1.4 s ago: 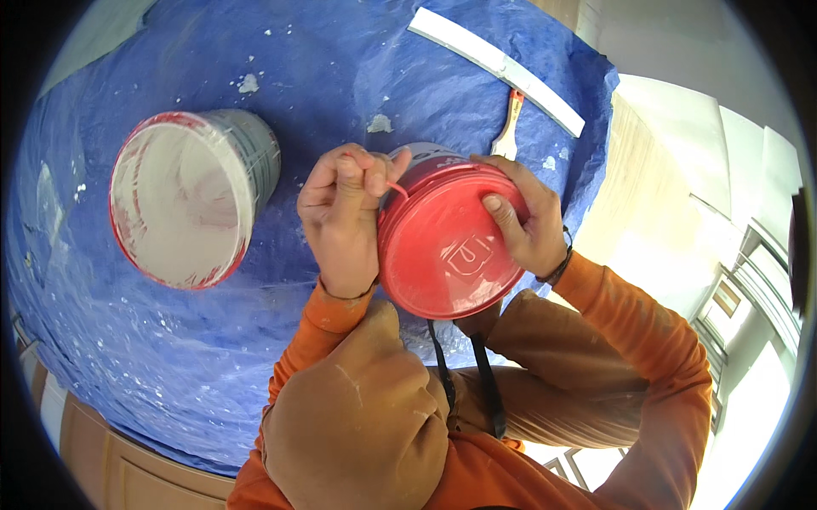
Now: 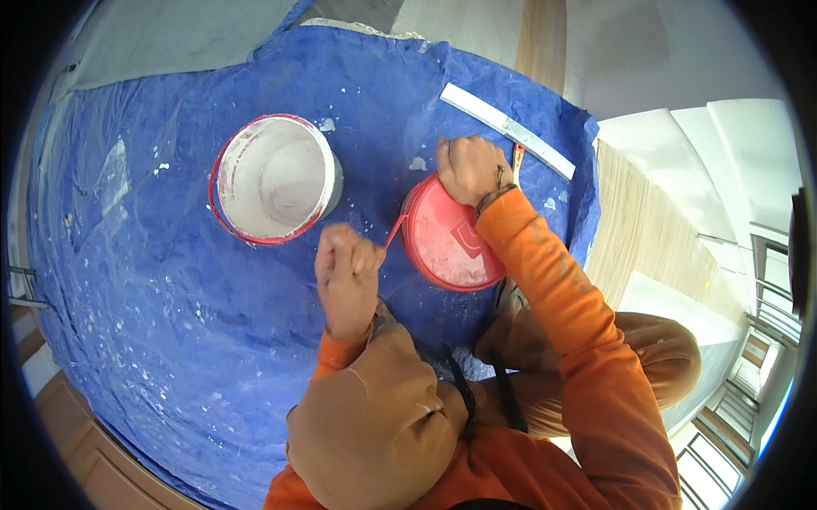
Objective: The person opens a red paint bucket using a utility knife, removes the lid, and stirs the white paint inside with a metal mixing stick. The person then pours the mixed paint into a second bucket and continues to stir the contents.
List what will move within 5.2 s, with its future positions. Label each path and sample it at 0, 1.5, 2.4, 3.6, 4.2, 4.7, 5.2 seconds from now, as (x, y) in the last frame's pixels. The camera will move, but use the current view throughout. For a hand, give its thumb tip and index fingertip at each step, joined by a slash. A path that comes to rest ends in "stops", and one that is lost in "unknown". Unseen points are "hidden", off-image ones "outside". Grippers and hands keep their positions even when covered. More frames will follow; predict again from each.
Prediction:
paint bucket with red rim and handle: (449, 235) (464, 227) (461, 226) (446, 219) (462, 223) (465, 222) (460, 230)
thin red plastic seal strip: (396, 231) hidden (621, 276) hidden hidden (571, 215) (571, 215)
left hand: (340, 236)/(354, 241) (450, 192)/(419, 153) (442, 168)/(443, 160) (473, 291)/(496, 257) (472, 267)/(486, 243) (434, 173)/(427, 165) (427, 176)/(425, 170)
right hand: (441, 143)/(455, 165) (404, 287)/(395, 305) (574, 254)/(561, 210) outside (507, 174)/(502, 159) (467, 176)/(481, 157) (435, 171)/(436, 166)

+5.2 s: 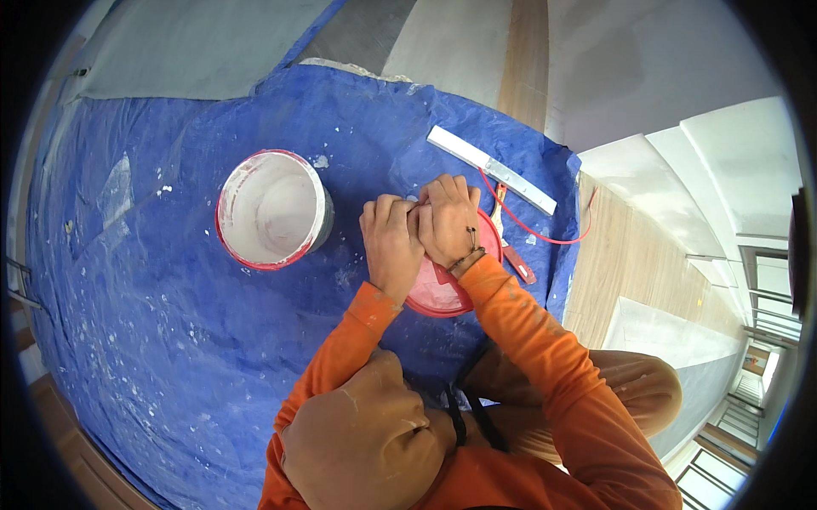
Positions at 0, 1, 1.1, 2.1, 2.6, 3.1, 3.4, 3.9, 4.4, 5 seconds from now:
round red bucket lid: (446, 261) (445, 264) (445, 265) (446, 261) (447, 260) (483, 253) (488, 261) (543, 243) (533, 192) (381, 114)
left hand: (415, 213)/(413, 208) (406, 228)/(406, 213) (405, 227)/(405, 214) (404, 224)/(405, 208) (435, 243)/(436, 233) (490, 264)/(500, 242) (561, 303)/(586, 282) (639, 320)/(659, 283) (384, 229)/(425, 235) (364, 149)/(376, 135)
right hand: (422, 209)/(423, 204) (413, 194)/(422, 196) (413, 195)/(422, 197) (406, 196)/(418, 197) (445, 201)/(456, 216) (503, 202)/(482, 215) (510, 186)/(503, 213) (571, 156)/(563, 192) (630, 150)/(605, 173) (547, 145)/(545, 127)

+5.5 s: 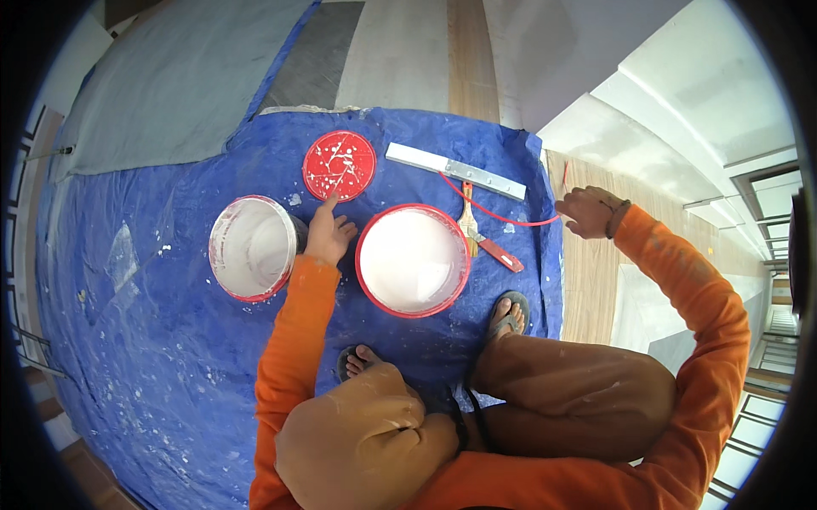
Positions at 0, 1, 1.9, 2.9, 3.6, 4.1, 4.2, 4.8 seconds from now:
rectangular metal mixing stick: (457, 170) (444, 168) (413, 254) (284, 318) (273, 337) (271, 335) (274, 334) (250, 343)
left hand: (331, 188)/(334, 202) (385, 361)/(380, 347) (391, 350)/(384, 341) (381, 353)/(381, 343) stops
right hand: (573, 223)/(563, 210) (492, 191)/(476, 162) (590, 224)/(548, 184) (376, 274)/(390, 267) (406, 273)/(409, 267) (401, 256)/(407, 251) (399, 270)/(405, 267) (417, 266)/(421, 257)

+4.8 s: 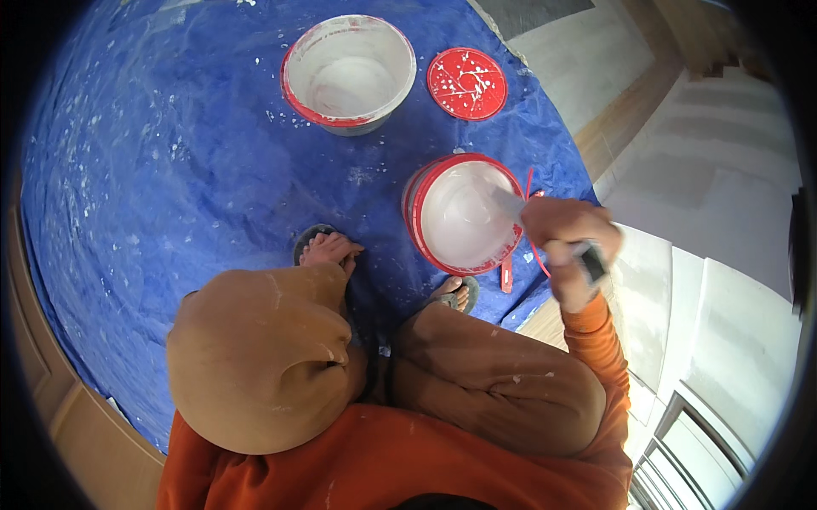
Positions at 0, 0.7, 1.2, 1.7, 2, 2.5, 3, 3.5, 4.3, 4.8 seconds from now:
rectangular metal mixing stick: (545, 231) (529, 220) (508, 248) (522, 223) (524, 221) (505, 218) (502, 222) (526, 225) (575, 238) (542, 236)
left hand: (350, 258)/(360, 249) (349, 257)/(358, 249) (353, 256)/(362, 251) (348, 258)/(358, 249) (348, 259)/(358, 251) (351, 258)/(360, 251) (351, 257)/(360, 250) (350, 258)/(360, 249) (367, 246)/(370, 224) (390, 219)/(394, 216)
right hand: (538, 249)/(537, 242) (521, 238)/(522, 237) (483, 262)/(486, 256) (507, 227)/(509, 227) (505, 226)/(508, 231) (516, 211)/(511, 218) (508, 222)/(500, 226) (528, 222)/(522, 219) (605, 252)/(600, 256) (526, 239)/(530, 231)

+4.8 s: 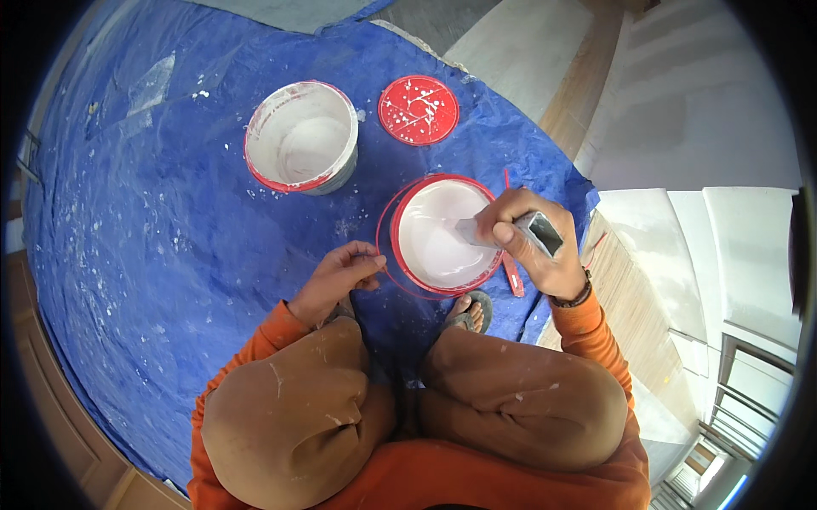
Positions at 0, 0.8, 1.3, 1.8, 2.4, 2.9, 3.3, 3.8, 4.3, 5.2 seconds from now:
paint bucket with red rim and handle: (444, 236) (449, 236) (445, 243) (464, 298) (407, 224) (410, 180) (408, 164) (410, 164) (401, 160) (414, 161)
rectangular metal mixing stick: (507, 232) (506, 239) (497, 228) (477, 322) (358, 195) (305, 137) (285, 107) (271, 101) (261, 98) (272, 95)
left hand: (378, 259)/(382, 255) (437, 199)/(424, 200) (381, 219)/(392, 223) (397, 227)/(443, 222) (354, 213)/(389, 204) (368, 210)/(421, 202) (375, 211)/(426, 196) (376, 215)/(432, 197) (364, 208)/(419, 194) (376, 211)/(428, 191)
right hand: (490, 241)/(495, 232) (497, 255)/(500, 223) (483, 242)/(482, 221) (453, 424)/(530, 343) (347, 264)/(355, 198) (275, 205)/(326, 143) (253, 159)/(314, 103) (243, 155)/(297, 100) (232, 142)/(288, 98) (262, 140)/(283, 94)

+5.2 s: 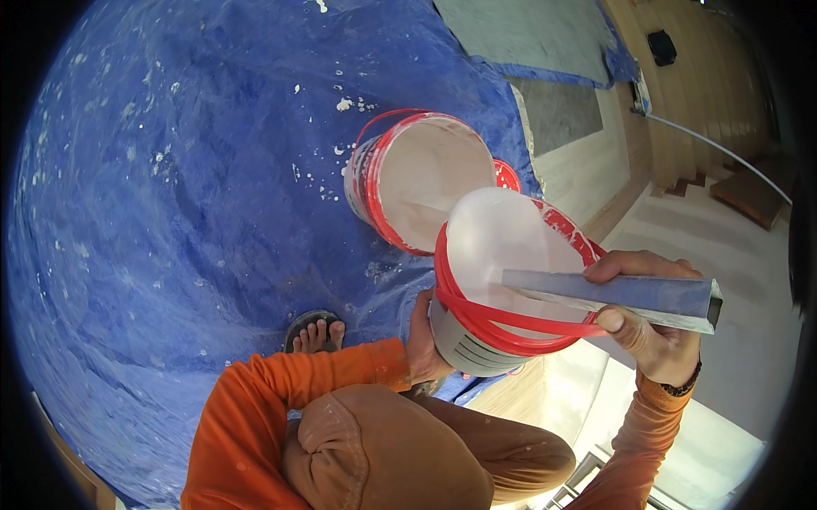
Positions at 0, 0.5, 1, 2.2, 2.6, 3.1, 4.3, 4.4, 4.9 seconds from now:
paint bucket with red rim and handle: (513, 286) (514, 284) (514, 284) (505, 308) (512, 291) (507, 282) stops
rectangular metal mixing stick: (608, 292) (610, 282) (611, 283) (596, 346) (611, 318) (622, 272) (623, 241) (623, 238) (623, 253)
left hand: (433, 287)/(480, 291) (431, 284)/(486, 294) (439, 283)/(490, 295) (419, 269)/(459, 269) (420, 280)/(466, 282) (428, 283)/(483, 290) (431, 287)/(502, 288) stops
right hand: (580, 328)/(595, 276) (591, 312)/(595, 263) (588, 314)/(594, 267) (570, 390)/(590, 342) (573, 363)/(598, 305) (579, 333)/(595, 253) (588, 293)/(596, 221) (590, 290)/(596, 219) (584, 310)/(599, 237)

